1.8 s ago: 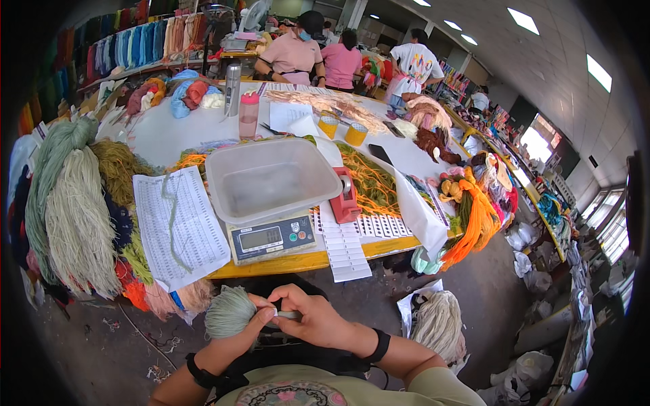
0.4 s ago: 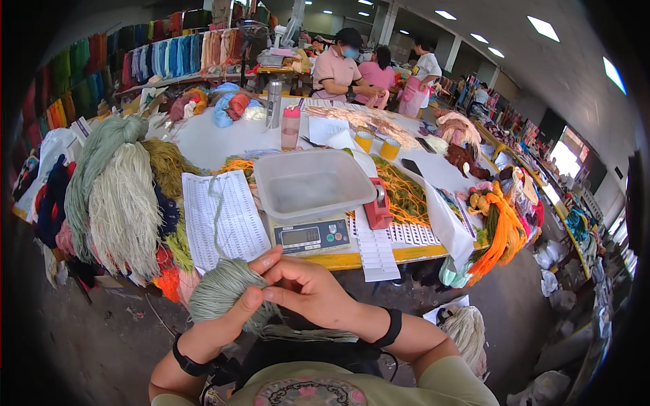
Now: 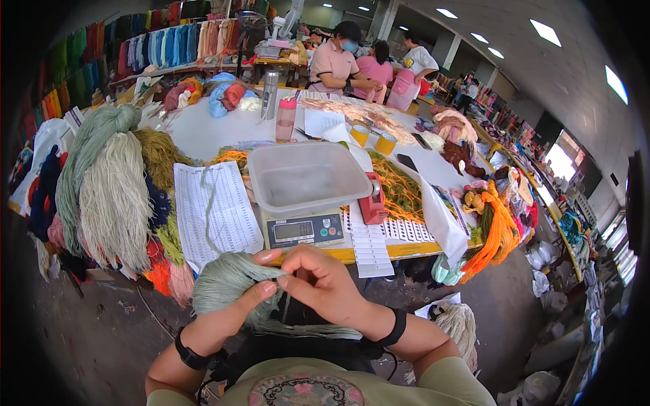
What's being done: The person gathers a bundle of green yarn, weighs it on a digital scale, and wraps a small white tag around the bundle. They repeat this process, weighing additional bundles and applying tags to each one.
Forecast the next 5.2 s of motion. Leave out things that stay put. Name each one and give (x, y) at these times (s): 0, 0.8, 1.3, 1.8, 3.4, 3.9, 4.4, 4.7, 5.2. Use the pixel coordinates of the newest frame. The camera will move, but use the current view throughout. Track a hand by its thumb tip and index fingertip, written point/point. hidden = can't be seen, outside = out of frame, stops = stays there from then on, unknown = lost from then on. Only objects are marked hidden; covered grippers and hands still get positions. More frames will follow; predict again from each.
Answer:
large pale green yarn skein: (229, 284) (233, 285) (117, 289) (84, 288) (234, 296) (241, 309) (209, 299) (221, 299) (207, 298)
small green yarn bundle: hidden hidden (335, 300) (433, 279) (301, 189) (301, 189) (301, 189) (301, 189) (312, 185)
left hand: (275, 286)/(271, 253) (269, 284)/(275, 275) (55, 239)/(59, 238) (46, 251)/(51, 250) (269, 302)/(279, 304) (283, 322)/(279, 329) (252, 305)/(268, 290) (256, 296)/(266, 304) (240, 291)/(247, 298)
right hand: (283, 277)/(284, 272) (284, 284)/(283, 293) (417, 282)/(418, 289) (427, 279)/(427, 288) (279, 289)/(273, 274) (288, 300)/(279, 290) (309, 272)/(306, 263) (320, 255)/(322, 240) (339, 223)/(341, 215)

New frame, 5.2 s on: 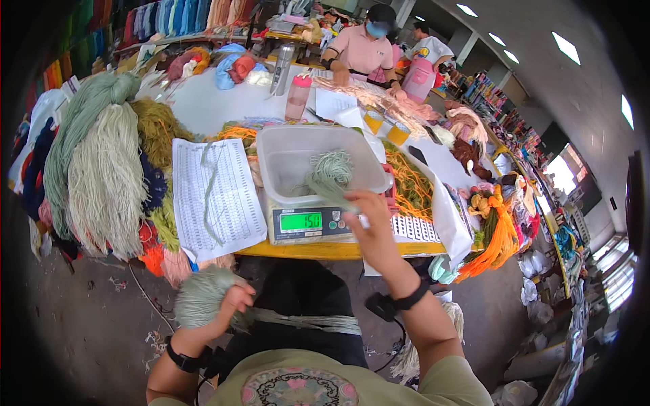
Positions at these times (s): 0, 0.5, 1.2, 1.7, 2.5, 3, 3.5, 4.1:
large pale green yarn skein: (205, 296) (242, 281) (277, 294) (281, 293) (281, 288) (271, 299) (274, 290) (214, 285)
small green yarn bundle: (330, 175) (442, 262) (347, 304) (341, 304) (317, 285) (314, 290) (329, 296) (313, 303)
small white tag: hidden hidden (387, 266) (383, 243) (321, 295) (310, 283) (309, 298) (259, 301)
left hand: (243, 291)/(250, 296) (271, 298)/(292, 239) (313, 306)/(326, 295) (313, 302)/(323, 294) (321, 300)/(310, 252) (311, 297)/(314, 281) (316, 296)/(313, 311) (248, 287)/(250, 286)
right hand: (353, 217)/(356, 208) (450, 269)/(451, 259) (381, 270)/(386, 259) (380, 257)/(385, 242) (319, 278)/(314, 280) (316, 292)/(318, 280) (318, 302)/(322, 294) (376, 302)/(374, 299)

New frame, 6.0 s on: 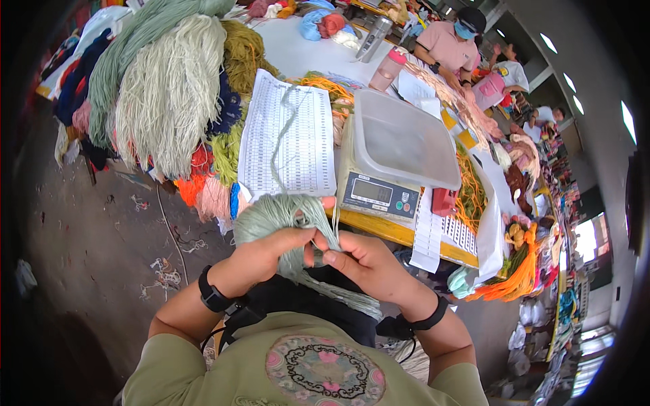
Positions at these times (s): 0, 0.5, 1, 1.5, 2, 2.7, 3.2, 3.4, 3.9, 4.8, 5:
large pale green yarn skein: (276, 220) (238, 279) (215, 290) (202, 236) (258, 283) (312, 242) (304, 254) (311, 262) (322, 259) (315, 243) (318, 243)
small green yarn bundle: (323, 228) (443, 144) (479, 99) (399, 154) (399, 154) (376, 193) (370, 192) (383, 205) (386, 208) (390, 200) (392, 198)
small white tag: hidden hidden hidden hidden hidden hidden hidden hidden (422, 260) (367, 274) (370, 258)
left hand: (311, 234)/(329, 210) (237, 293)/(239, 276) (198, 281)/(199, 285) (174, 235)/(175, 251) (281, 355)/(337, 294) (345, 260)/(350, 235) (340, 264)/(351, 242) (348, 272)/(360, 255) (361, 273)/(374, 229) (371, 260)/(355, 270) (374, 256)/(362, 272)

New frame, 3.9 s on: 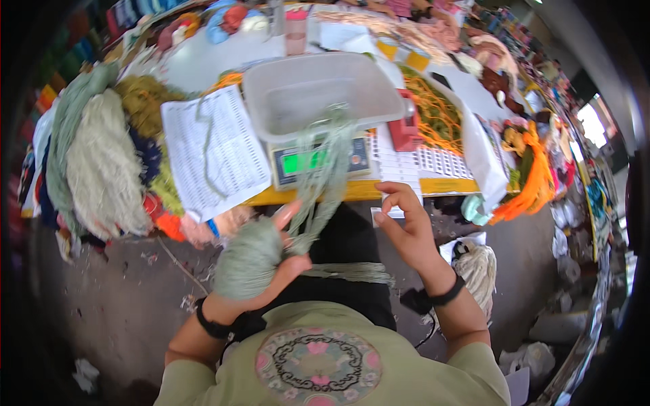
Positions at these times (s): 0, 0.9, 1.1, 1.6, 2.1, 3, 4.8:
large pale green yarn skein: (249, 260) (239, 247) (236, 247) (220, 249) (131, 261) (213, 231) (215, 311)
small green yarn bundle: (325, 173) (336, 159) (339, 156) (341, 223) (292, 269) (338, 268) (338, 268)
small white tag: (386, 214) (297, 261) (292, 244) (274, 235) hidden hidden hidden
left hand: (300, 259)/(295, 208) (295, 245)/(291, 259) (289, 242)/(294, 260) (273, 239)/(267, 223) (150, 252)/(157, 250) (253, 227)/(262, 192) (193, 303)/(195, 309)
right hand: (378, 218)/(382, 209) (301, 253)/(294, 240) (299, 248)/(302, 237) (332, 240)/(330, 221) (432, 245)/(437, 246) (272, 223)/(275, 220) unknown

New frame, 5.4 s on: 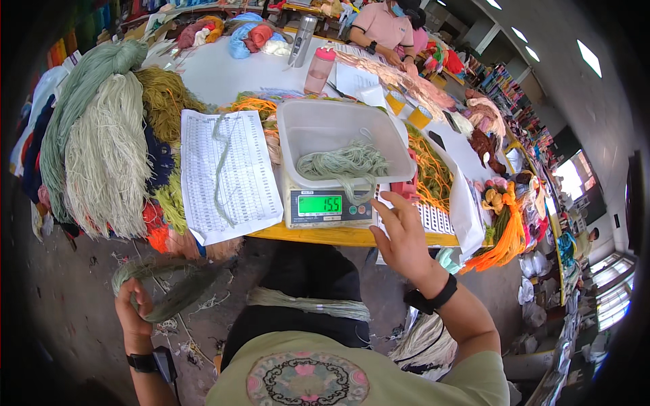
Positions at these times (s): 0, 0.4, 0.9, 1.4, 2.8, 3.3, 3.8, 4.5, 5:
large pale green yarn skein: (157, 284) (171, 306) (266, 277) (288, 262) (301, 283) (294, 278) (289, 279) (305, 282) (275, 294)
small green yarn bundle: (343, 163) (343, 163) (352, 183) (351, 192) (349, 295) (342, 290) (332, 294) (340, 280) (316, 275)
small white tag: hidden hidden hidden hidden hidden hidden hidden (345, 290) (330, 269)
left hand: (129, 280)/(134, 291) (205, 337)/(230, 291) (289, 256)/(324, 222) (321, 247)/(345, 224) (345, 295)/(358, 269) (331, 284)/(339, 261) (329, 284)/(336, 270) (350, 294)/(352, 254) (325, 285)/(324, 273)
right hand: (377, 228)/(376, 205) (374, 223)/(375, 200) (337, 235)/(337, 227) (344, 247)/(335, 244) (367, 295)/(364, 295) (400, 250)/(404, 237) (393, 249)/(398, 242) (348, 284)/(347, 279) (332, 283)/(332, 262)

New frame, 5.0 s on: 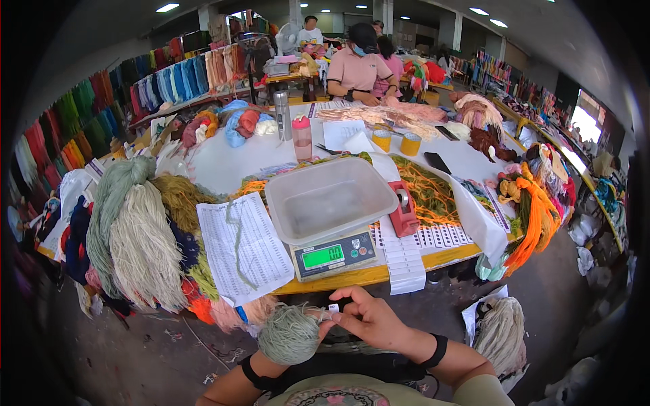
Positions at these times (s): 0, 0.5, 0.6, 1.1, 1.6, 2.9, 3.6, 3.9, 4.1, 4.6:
large pale green yarn skein: (288, 335) (286, 320) (286, 321) (280, 318) (200, 313) (249, 303) (249, 298) (178, 327) (149, 326) (131, 341)
small green yarn bundle: (323, 316) (346, 335) (342, 326) (340, 317) (330, 331) (339, 353) stops
small green yarn bundle: hidden hidden hidden hidden hidden hidden (281, 291) (320, 314) (349, 317) (438, 312)
small white tag: (333, 309) (328, 334) (327, 332) (332, 317) hidden hidden hidden hidden hidden hidden
left hand: (333, 323)/(329, 312) (322, 326)/(320, 335) (322, 325)/(321, 340) (319, 315)/(322, 308) (224, 322)/(229, 316) (284, 299)/(275, 260) (272, 299)/(280, 277) (169, 327)/(190, 324) (114, 300)/(124, 299) (106, 315)/(111, 318)
right hand: (336, 320)/(335, 302) (333, 334)/(329, 323) (332, 334)/(328, 323) (330, 326)/(329, 303) (429, 309)/(429, 311) (289, 297)/(290, 291) (291, 295)/(291, 300) (383, 288)/(383, 301) (434, 285)/(436, 293) (494, 278)/(496, 281)

